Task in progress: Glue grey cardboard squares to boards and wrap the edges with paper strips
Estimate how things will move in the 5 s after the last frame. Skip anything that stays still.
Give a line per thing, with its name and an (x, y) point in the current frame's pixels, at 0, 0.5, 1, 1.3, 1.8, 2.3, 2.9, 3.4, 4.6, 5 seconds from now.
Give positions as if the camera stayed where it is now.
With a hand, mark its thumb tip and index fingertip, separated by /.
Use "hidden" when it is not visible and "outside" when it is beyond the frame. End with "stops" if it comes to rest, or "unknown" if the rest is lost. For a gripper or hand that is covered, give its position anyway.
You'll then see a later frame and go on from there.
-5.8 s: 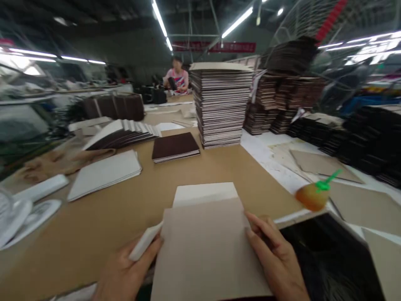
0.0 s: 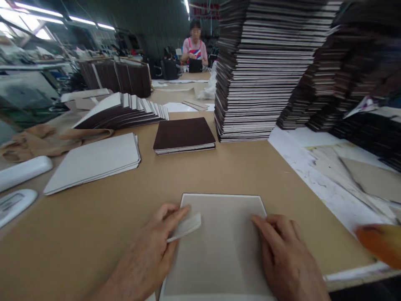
grey cardboard square: (219, 242) (221, 246) (228, 249) stops
bundle of white paper strips: (185, 227) (195, 239) (235, 261) (234, 258) (206, 269) (192, 273) (203, 269) stops
glue bottle with green nozzle: (382, 244) (382, 244) (382, 244) (395, 246) (343, 227) (234, 193) (209, 180) (193, 177) stops
left hand: (170, 237)/(191, 211) (173, 244)/(198, 232) (222, 265)/(243, 249) (221, 262)/(240, 247) (221, 271)/(239, 255) (225, 271)/(237, 255) (225, 269)/(237, 253) stops
right hand: (263, 235)/(252, 220) (267, 248)/(248, 236) (370, 290)/(356, 258) outside outside/(365, 225) (221, 221)/(231, 195) (197, 203)/(204, 187) (189, 198)/(190, 181) stops

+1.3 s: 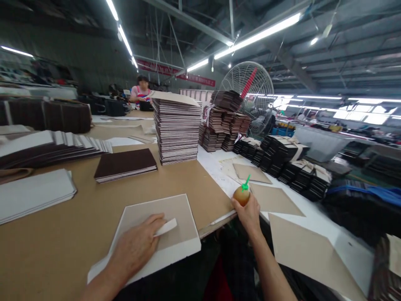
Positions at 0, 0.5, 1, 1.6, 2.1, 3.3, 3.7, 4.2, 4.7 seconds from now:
bundle of white paper strips: (163, 229) (141, 241) (129, 248) (139, 242) stops
glue bottle with green nozzle: (242, 196) (210, 188) (162, 189) (145, 185) (132, 185) (134, 185) (134, 185) (145, 183) (176, 178)
right hand: (238, 198)/(250, 191) (209, 185)/(205, 180) (146, 195)/(155, 185) (132, 193)/(138, 184) (126, 190)/(128, 182) (128, 189)/(130, 181) (127, 190)/(129, 182) (139, 187)/(141, 180) (171, 180)/(173, 175)

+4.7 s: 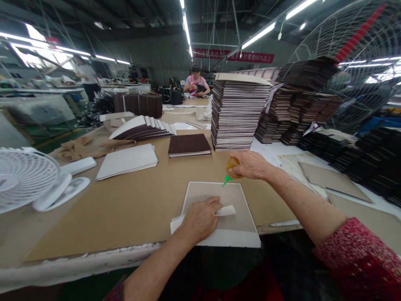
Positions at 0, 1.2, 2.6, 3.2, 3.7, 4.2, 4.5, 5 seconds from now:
bundle of white paper strips: (202, 217) (202, 217) (202, 216) (204, 217) (219, 196) (195, 215) (200, 225) (197, 227)
glue bottle with green nozzle: (234, 168) (239, 170) (258, 172) (290, 174) (287, 174) stops
left hand: (214, 216)/(224, 208) (214, 216)/(223, 209) (213, 216)/(223, 209) (213, 216)/(225, 209) (214, 206)/(218, 193) (218, 197)/(222, 201) (223, 203)/(222, 204) (219, 206)/(222, 209)
right hand: (232, 170)/(233, 165) (235, 170)/(238, 166) (254, 172)/(258, 168) (298, 171)/(294, 170) unknown

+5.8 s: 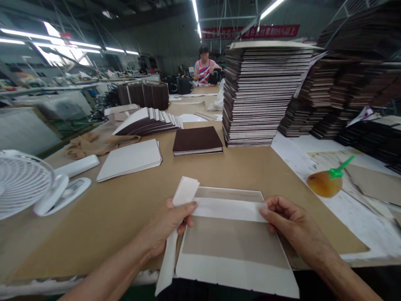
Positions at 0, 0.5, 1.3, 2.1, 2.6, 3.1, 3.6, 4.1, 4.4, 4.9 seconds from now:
grey cardboard square: (232, 226) (232, 226) (232, 226) (232, 226) (232, 226) (232, 226) (232, 226) (228, 223) (230, 227) (216, 200)
white-backed board: (232, 237) (232, 237) (232, 237) (232, 237) (232, 237) (232, 237) (232, 237) (231, 242) (235, 249) (212, 224)
bundle of white paper strips: (175, 226) (184, 203) (187, 194) (189, 189) (190, 190) (192, 190) (181, 203) (196, 258) (199, 267) (177, 249)
single white paper strip: (229, 210) (228, 190) (221, 183) (225, 183) (226, 183) (226, 183) (228, 194) (232, 201) (235, 209) (208, 183)
left hand: (198, 203)/(191, 211) (201, 188)/(196, 200) (199, 193)/(194, 193) (201, 190)/(195, 192) (201, 189)/(195, 192) (201, 190)/(198, 190) (196, 189)/(193, 192) (199, 300)/(201, 241) (193, 277)/(204, 247) (140, 252)/(176, 219)
right hand: (261, 207)/(262, 212) (257, 194)/(260, 191) unknown

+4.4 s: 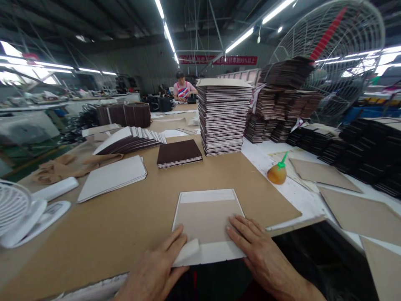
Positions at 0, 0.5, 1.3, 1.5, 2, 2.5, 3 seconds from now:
grey cardboard square: (209, 217) (191, 189) (175, 145) stops
white-backed board: (209, 225) (195, 197) (177, 148) stops
bundle of white paper strips: (185, 253) (164, 232) (162, 157) (163, 158) (147, 157) (130, 172) (129, 173)
single white paper strip: (207, 196) (182, 174) (174, 139) stops
left hand: (180, 263)/(188, 237) (134, 241)/(163, 209) (161, 158)/(166, 155) (164, 160)/(166, 157) (152, 158)/(151, 157) (131, 175)/(128, 172) (129, 176)/(125, 174)
right hand: (252, 252)/(226, 230) (238, 205)/(214, 193) (197, 151)/(187, 148) (195, 157)/(189, 150) (191, 161)/(188, 153) (199, 205)/(192, 202) (203, 204)/(197, 200)

